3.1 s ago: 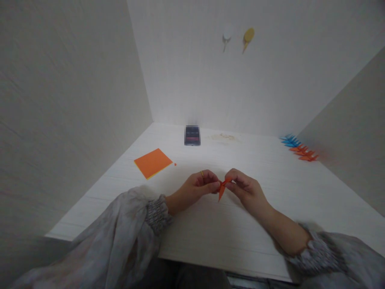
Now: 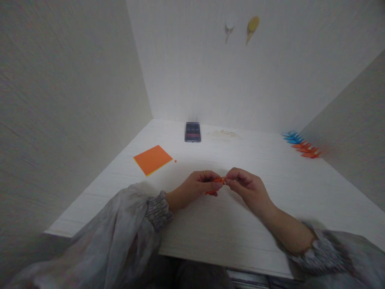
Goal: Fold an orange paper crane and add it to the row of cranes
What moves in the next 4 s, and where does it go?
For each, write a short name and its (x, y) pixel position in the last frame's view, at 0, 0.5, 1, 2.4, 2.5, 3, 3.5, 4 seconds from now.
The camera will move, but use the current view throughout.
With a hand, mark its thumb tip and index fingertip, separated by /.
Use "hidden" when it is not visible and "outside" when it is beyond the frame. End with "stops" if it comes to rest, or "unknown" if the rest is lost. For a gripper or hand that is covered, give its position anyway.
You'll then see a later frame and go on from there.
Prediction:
left hand: (225, 186)/(224, 185) (224, 183)/(223, 183) (223, 183)/(222, 184) (222, 181)/(220, 182) (222, 180)/(220, 182) (225, 184)/(220, 182) (225, 184)/(219, 183) (224, 184)/(217, 176)
right hand: (226, 180)/(227, 183) (225, 179)/(226, 181) (224, 180)/(225, 185) (226, 174)/(225, 179) (222, 177)/(222, 181) (224, 176)/(221, 180) (222, 177)/(221, 182) (221, 176)/(218, 182)

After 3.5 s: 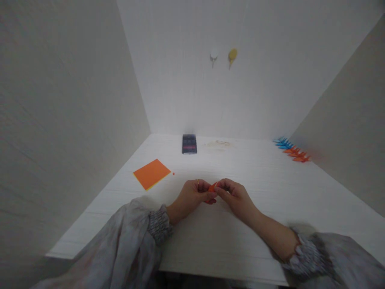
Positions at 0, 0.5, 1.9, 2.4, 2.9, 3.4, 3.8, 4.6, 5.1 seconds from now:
orange paper crane: (212, 189) (213, 187) (214, 198) (213, 199) (213, 199) (214, 199) (210, 199) (210, 196) (210, 194)
left hand: (219, 194)/(214, 193) (218, 194)/(212, 187) (219, 195)/(217, 195) (218, 196)/(216, 194) (218, 195)/(217, 195) (219, 195)/(217, 196) (218, 192)/(216, 193) (215, 188)/(214, 190) (214, 185)/(215, 188)

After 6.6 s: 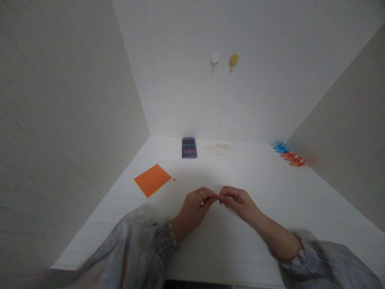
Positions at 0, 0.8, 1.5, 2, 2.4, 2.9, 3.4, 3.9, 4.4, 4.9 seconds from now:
orange paper crane: (215, 198) (215, 199) (215, 199) (215, 200) (212, 203) (212, 203) (210, 206) (211, 205) (214, 198) (215, 196)
left hand: (216, 198)/(220, 199) (216, 199)/(219, 202) (216, 198)/(219, 200) (216, 199)/(218, 202) (215, 197)/(217, 200) (216, 198)/(217, 201) (217, 196)/(217, 198) (219, 196)/(215, 194) (219, 200)/(214, 190) (220, 200)/(214, 188)

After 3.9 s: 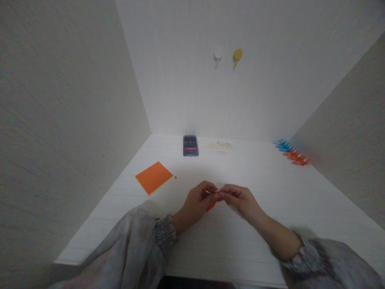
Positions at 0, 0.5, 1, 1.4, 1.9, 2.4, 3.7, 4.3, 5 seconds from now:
orange paper crane: (212, 203) (216, 196) (217, 194) (217, 191) (218, 191) (220, 201) (222, 207) (222, 208) (223, 205)
left hand: (220, 195)/(217, 192) (221, 198)/(215, 188) (222, 198)/(215, 186) (219, 194)/(211, 186) (220, 195)/(217, 196) (221, 202)/(219, 206) (220, 209)/(216, 214) (218, 210)/(214, 215) (217, 204)/(216, 211)
right hand: (219, 194)/(218, 197) (222, 190)/(221, 195) (222, 192)/(223, 198) (224, 192)/(225, 198) (223, 197)/(224, 203) (221, 194)/(221, 201) (225, 203)/(222, 209) (226, 205)/(223, 210) (228, 201)/(225, 205)

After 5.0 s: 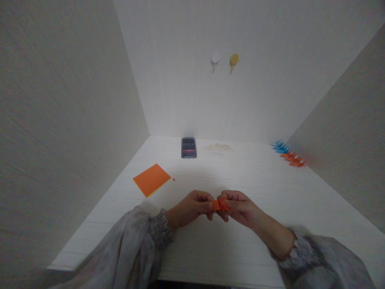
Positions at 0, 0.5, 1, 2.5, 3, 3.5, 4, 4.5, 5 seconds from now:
left hand: (215, 204)/(214, 212) (212, 202)/(213, 208) (211, 198)/(211, 205) (205, 191)/(208, 199) (214, 195)/(215, 196) (217, 202)/(217, 193) (215, 202)/(217, 191) (218, 209)/(220, 200) (218, 211)/(220, 203)
right hand: (226, 202)/(223, 206) (227, 200)/(222, 204) (228, 200)/(223, 203) (230, 200)/(226, 202) (223, 200)/(223, 206) (221, 197)/(222, 203) (222, 194)/(225, 203) (226, 196)/(227, 204) (223, 199)/(225, 204)

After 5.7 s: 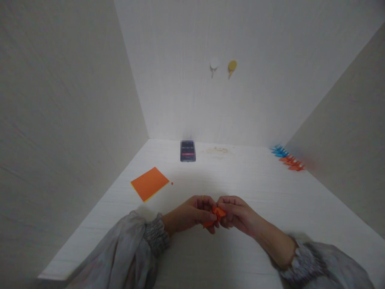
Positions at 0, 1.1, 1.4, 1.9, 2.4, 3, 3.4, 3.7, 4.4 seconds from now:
orange paper crane: (217, 214) (213, 208) (212, 204) (212, 206) stops
left hand: (216, 218)/(217, 212) (214, 210)/(219, 208) (212, 204)/(216, 204) (211, 209)/(216, 207) stops
right hand: (219, 203)/(222, 213) (220, 202)/(215, 197) (220, 201)/(215, 195) (220, 200)/(215, 202) (220, 199)/(215, 205) (222, 198)/(215, 200) (222, 199)/(216, 189) (220, 201)/(213, 195) (222, 203)/(214, 190)

